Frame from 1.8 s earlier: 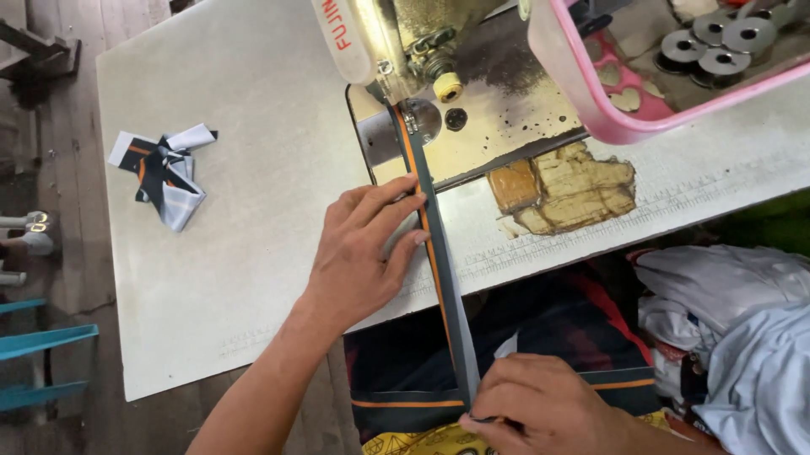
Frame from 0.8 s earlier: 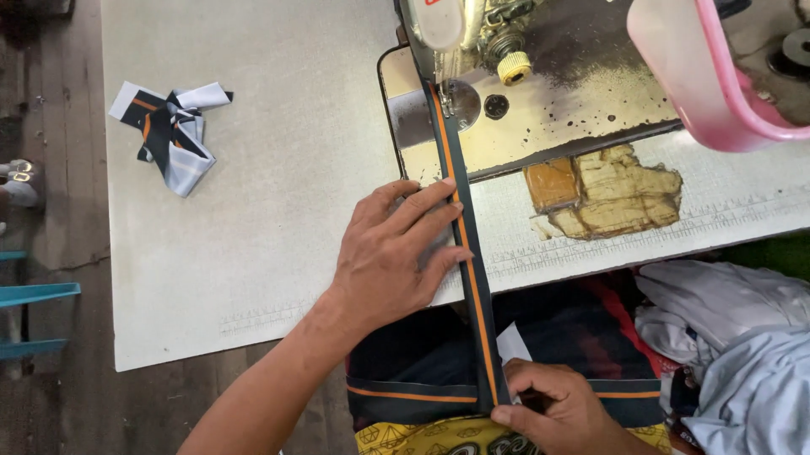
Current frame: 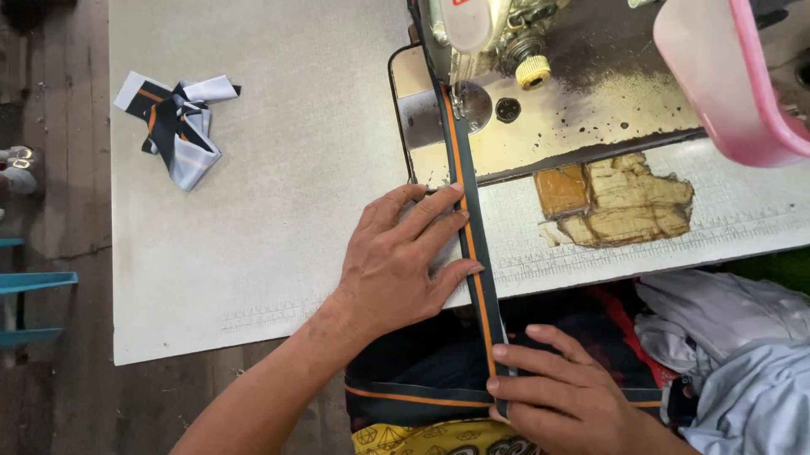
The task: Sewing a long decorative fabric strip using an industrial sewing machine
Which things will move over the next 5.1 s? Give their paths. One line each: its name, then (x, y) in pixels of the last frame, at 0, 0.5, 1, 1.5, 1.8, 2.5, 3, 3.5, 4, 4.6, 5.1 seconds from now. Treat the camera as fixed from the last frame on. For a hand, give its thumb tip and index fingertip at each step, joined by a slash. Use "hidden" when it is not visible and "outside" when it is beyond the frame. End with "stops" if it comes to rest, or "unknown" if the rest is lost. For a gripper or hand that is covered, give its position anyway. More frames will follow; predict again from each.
long dark fabric strip with orange stripe: (472, 234) (470, 207) (466, 165) (471, 144) (473, 149) (478, 222) (472, 221) (472, 225) (474, 217) (464, 166) (470, 146)
left hand: (483, 262)/(464, 216) (483, 257)/(463, 193) (468, 199)/(457, 131) (468, 154)/(453, 93) (455, 135)/(447, 87) (460, 214)/(468, 173) (477, 237)/(464, 185) (478, 240)/(462, 188) (480, 244)/(462, 185) (469, 199)/(456, 138) (467, 147)/(454, 93)
right hand: (490, 420)/(505, 417) (496, 410)/(483, 397) (474, 345)/(485, 341) (464, 295)/(479, 294) (487, 298)/(506, 293) (502, 419)/(521, 420) (495, 405)/(508, 400) (491, 408)/(500, 407) (487, 407)/(506, 407) (469, 358)/(488, 356) (465, 304)/(478, 296)

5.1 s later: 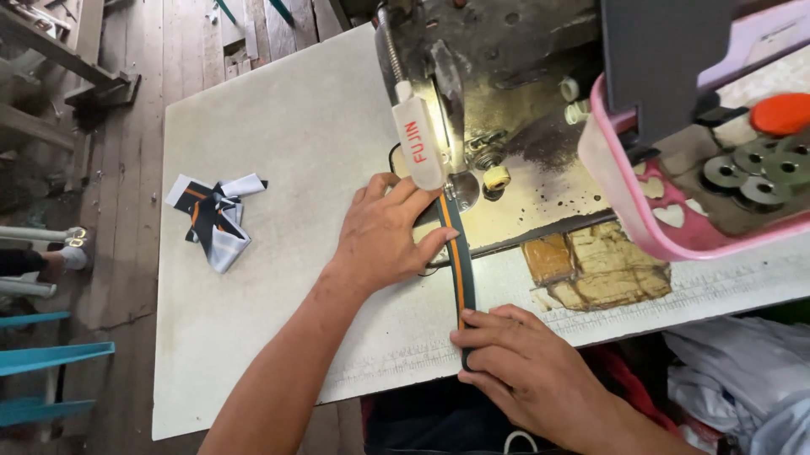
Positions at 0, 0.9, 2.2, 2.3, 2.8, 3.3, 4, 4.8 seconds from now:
long dark fabric strip with orange stripe: (453, 234) (462, 262) (460, 273) (461, 273) (460, 265) (458, 252) (440, 215) (446, 229)
left hand: (453, 231)/(439, 187) (454, 283)/(451, 248) (467, 307)/(456, 272) (467, 304)/(456, 267) (471, 305)/(455, 268) (464, 295)/(451, 267) (447, 231)/(442, 205) (434, 298)/(445, 277)
right hand: (458, 376)/(469, 368) (507, 427)/(515, 420) (506, 443)/(497, 437) (504, 449)/(504, 447) (513, 443)/(504, 443) (526, 442)/(507, 413) (483, 366)/(475, 363) (481, 374)/(480, 353)

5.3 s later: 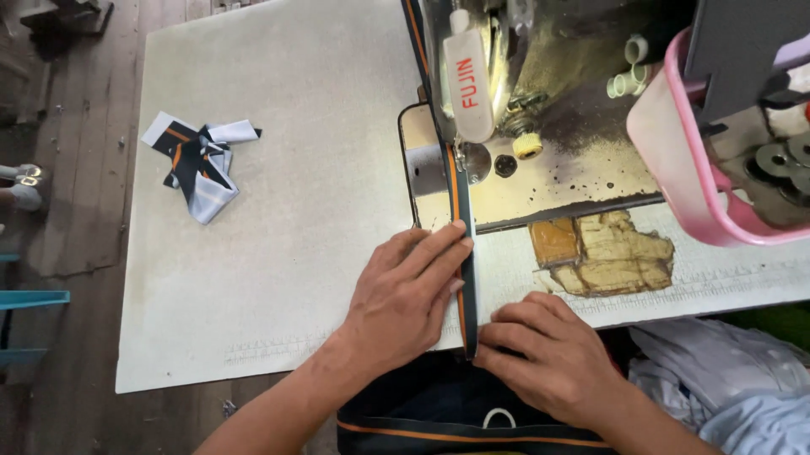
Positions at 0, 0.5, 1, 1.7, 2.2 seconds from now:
left hand: (458, 278)/(469, 243) (435, 279)/(447, 253) (445, 277)/(457, 240) (444, 276)/(463, 249) (451, 258)/(464, 227)
right hand: (481, 362)/(475, 353) (480, 345)/(479, 329) (473, 347)/(474, 334) (486, 356)/(480, 346) (471, 361)/(475, 349)

